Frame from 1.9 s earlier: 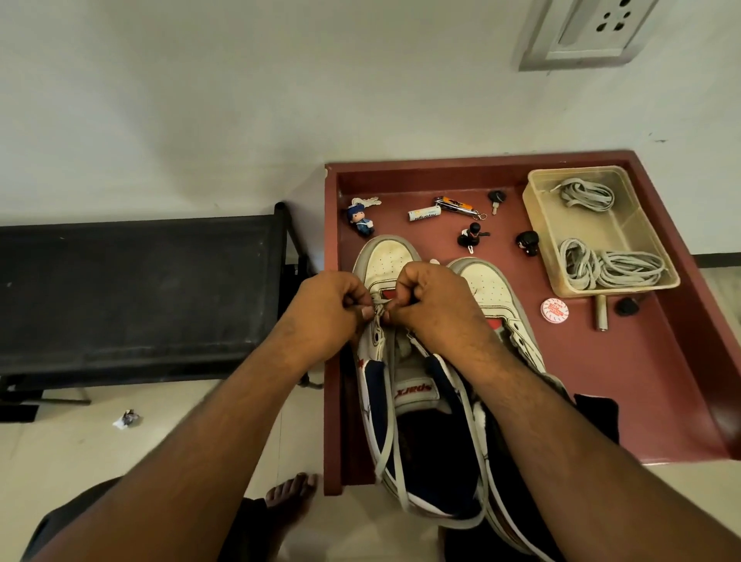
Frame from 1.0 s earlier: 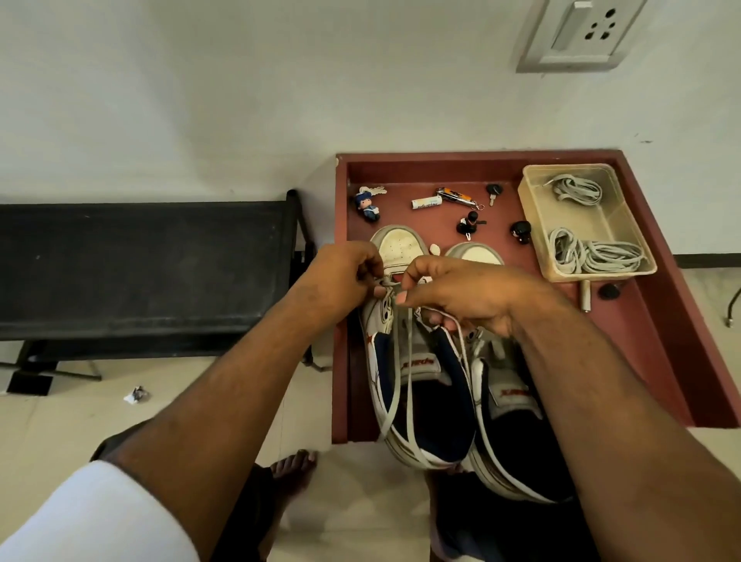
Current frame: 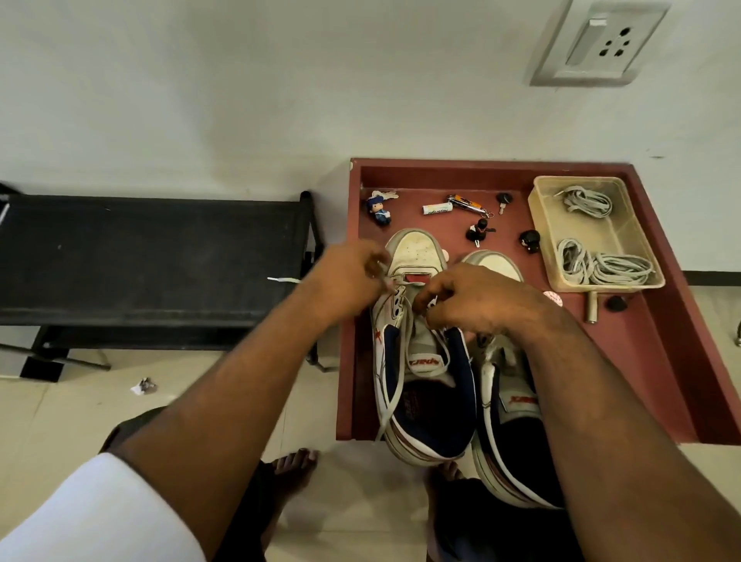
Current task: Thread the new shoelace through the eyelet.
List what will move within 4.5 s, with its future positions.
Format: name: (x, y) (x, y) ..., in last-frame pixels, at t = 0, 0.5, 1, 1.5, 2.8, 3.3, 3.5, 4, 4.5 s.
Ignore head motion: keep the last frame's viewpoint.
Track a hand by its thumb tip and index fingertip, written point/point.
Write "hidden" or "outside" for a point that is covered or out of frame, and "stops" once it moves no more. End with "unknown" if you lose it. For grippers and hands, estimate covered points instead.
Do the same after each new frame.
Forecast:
white shoelace: (399, 299) (386, 286) (384, 285) (410, 272) (426, 277) (434, 268) (418, 273) (410, 276) (424, 276)
left hand: (385, 281)/(390, 261) (359, 256)/(369, 233) (356, 269)/(355, 248) (376, 277)/(371, 270) (417, 269)/(425, 254) (411, 269)/(412, 264) (403, 288)/(415, 259) (401, 268)/(400, 273) (412, 283)/(410, 291)
right hand: (423, 318)/(407, 308) (407, 330)/(416, 330) (404, 331)/(417, 334) (461, 255)/(450, 263) (437, 277)/(444, 283) (453, 274)/(458, 276) (436, 277)/(438, 279) (402, 296)/(424, 288) (438, 283)/(429, 280)

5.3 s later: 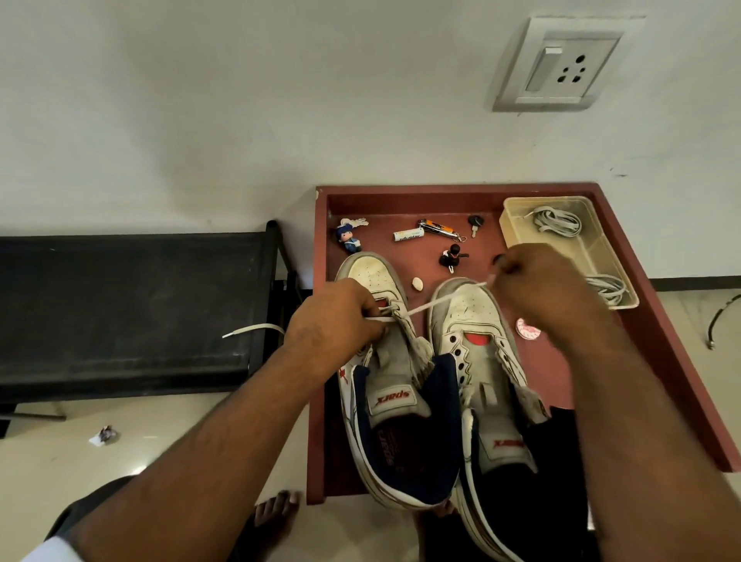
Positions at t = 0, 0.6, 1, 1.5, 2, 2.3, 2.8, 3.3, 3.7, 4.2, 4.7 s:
white shoelace: (423, 307) (424, 317) (419, 314) (422, 313) (423, 319) (392, 311) (405, 316) (439, 283) (407, 304) (413, 309) (375, 314)
left hand: (384, 323)/(381, 325) (383, 323)/(382, 323) (384, 321)/(383, 320) (383, 321)/(388, 315) (377, 322)/(382, 262) (369, 309)/(355, 306) (356, 303)/(352, 299) (436, 329)/(442, 330) (394, 261)/(393, 299) (390, 306)/(391, 305) (371, 328)/(355, 334)
right hand: (491, 280)/(484, 285) (518, 327)/(525, 322) (483, 304)/(493, 308) (498, 296)/(506, 299) (487, 302)/(485, 290) (423, 314)/(424, 322) (441, 311)/(433, 298) (441, 233)/(448, 206) (425, 297)/(407, 263) (396, 330)/(387, 256) (387, 323)/(384, 323)

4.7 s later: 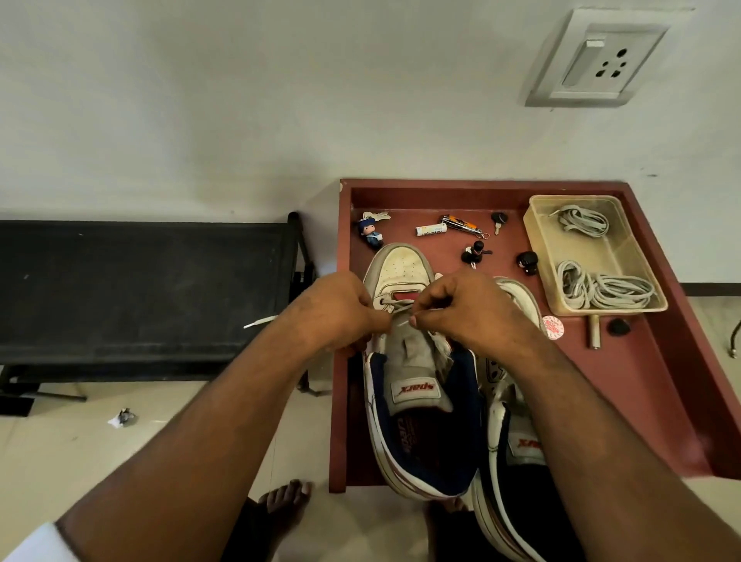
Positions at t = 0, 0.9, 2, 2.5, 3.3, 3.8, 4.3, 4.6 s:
white shoelace: (399, 308) (387, 309) (389, 314) (381, 314) (388, 313) (374, 319) (366, 319) (386, 285)
left hand: (396, 322)/(379, 328) (378, 320)/(378, 324) (376, 330)/(386, 317) (367, 309)/(362, 311) (386, 335)/(387, 318) (344, 321)/(352, 308) (394, 294)/(402, 296) (394, 244)/(395, 239)
right hand: (412, 318)/(409, 318) (390, 320)/(386, 316) (401, 315)/(392, 309) (398, 324)/(394, 317) (401, 325)/(391, 315) (407, 321)/(409, 303) (390, 323)/(387, 317) (364, 319)/(356, 322)

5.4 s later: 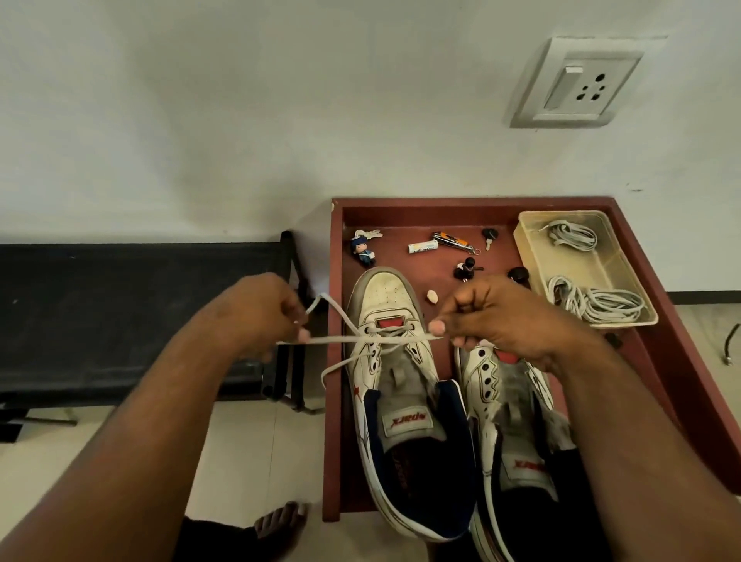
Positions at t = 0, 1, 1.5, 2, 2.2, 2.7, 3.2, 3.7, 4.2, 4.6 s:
white shoelace: (368, 338) (409, 335) (410, 336) (434, 340) (429, 339) (411, 341) (434, 346) (436, 342) (399, 334) (399, 338)
left hand: (313, 330)/(317, 319) (404, 338)/(399, 342) (402, 341)/(406, 344) (403, 347)/(402, 346) (402, 349)/(402, 342) (395, 344)/(396, 334) (394, 342)/(397, 331) (391, 340)/(397, 326) (380, 338)/(385, 311) (371, 324)/(366, 320)
right hand: (430, 333)/(433, 335) (416, 341)/(421, 348) (415, 339)/(416, 340) (484, 332)/(487, 338) (431, 357)/(431, 336) (427, 347)/(430, 338) (472, 351)/(462, 342) (487, 348)/(474, 319) (434, 357)/(426, 341) (438, 355)/(436, 344)

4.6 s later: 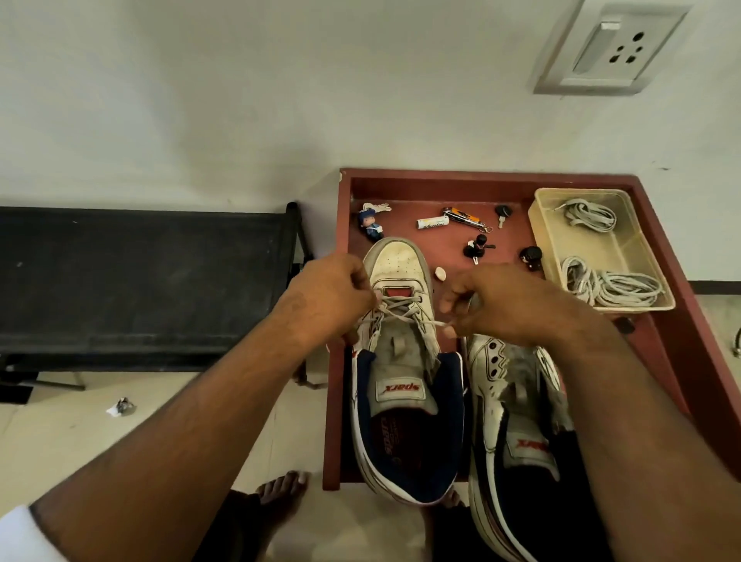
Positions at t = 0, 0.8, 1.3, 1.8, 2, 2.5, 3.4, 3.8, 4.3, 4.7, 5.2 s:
white shoelace: (405, 313) (419, 316) (450, 237) (468, 260) (438, 295) (404, 287) (384, 299) (382, 328) (372, 329) (367, 326) (344, 336)
white and navy sneaker: (401, 371) (401, 371) (401, 371) (401, 371) (401, 371) (401, 371) (401, 371) (397, 387) (391, 387) stops
left hand: (377, 297)/(373, 293) (373, 307)/(381, 298) (475, 324)/(480, 284) (474, 332)/(474, 325) (413, 284)/(403, 302) (387, 278)/(388, 300) (390, 270)/(375, 282) (371, 341)/(368, 343) (355, 345)/(367, 342) (356, 325)/(364, 336) (276, 341)/(283, 313)
right hand: (445, 332)/(443, 320) (454, 298)/(447, 280) (451, 215)/(436, 172) (476, 200)/(464, 143) (506, 223)/(503, 203) (416, 291)/(418, 293) (398, 305)/(383, 294) (397, 337)/(386, 341) (380, 322)/(379, 315) (371, 326)/(371, 319) (378, 332)/(373, 326)

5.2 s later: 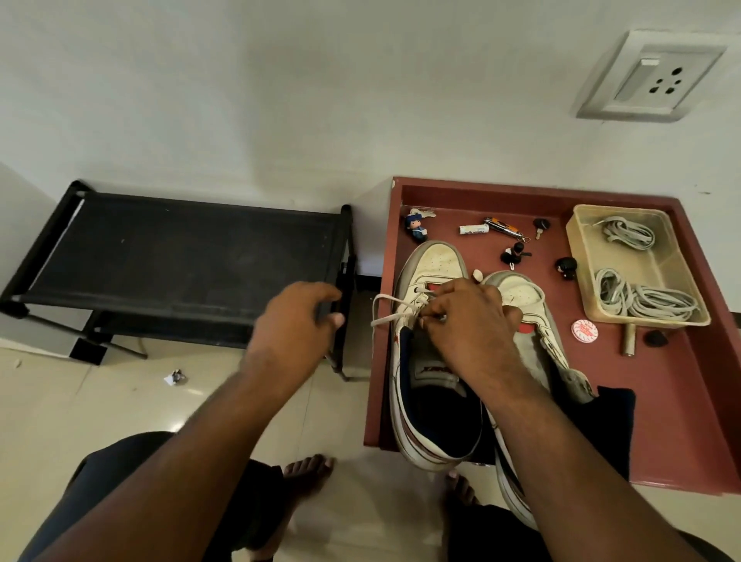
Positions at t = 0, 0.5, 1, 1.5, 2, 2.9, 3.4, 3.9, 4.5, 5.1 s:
white shoelace: (391, 315) (373, 322) (371, 328) (392, 319) (396, 314) (388, 249) (377, 296) (394, 306) (408, 285) (405, 274)
white and navy sneaker: (426, 360) (432, 355) (429, 355) (429, 353) (437, 353) (441, 348) stops
left hand: (336, 313)/(341, 291) (286, 320)/(286, 323) (298, 346)/(294, 349) (375, 320)/(379, 328) (385, 289)/(393, 277) (398, 184)/(420, 151) (325, 244)/(324, 237) (377, 292)/(379, 314) (405, 242)/(401, 216) (342, 260)/(352, 229)
right hand: (421, 315)/(417, 310) (422, 315)/(416, 308) (423, 320)/(419, 307) (428, 323)/(420, 302) (459, 315)/(441, 302) (390, 305)/(379, 276) (470, 274)/(465, 271) (434, 300)/(430, 302) (442, 283)/(438, 248) (477, 278)/(474, 291)

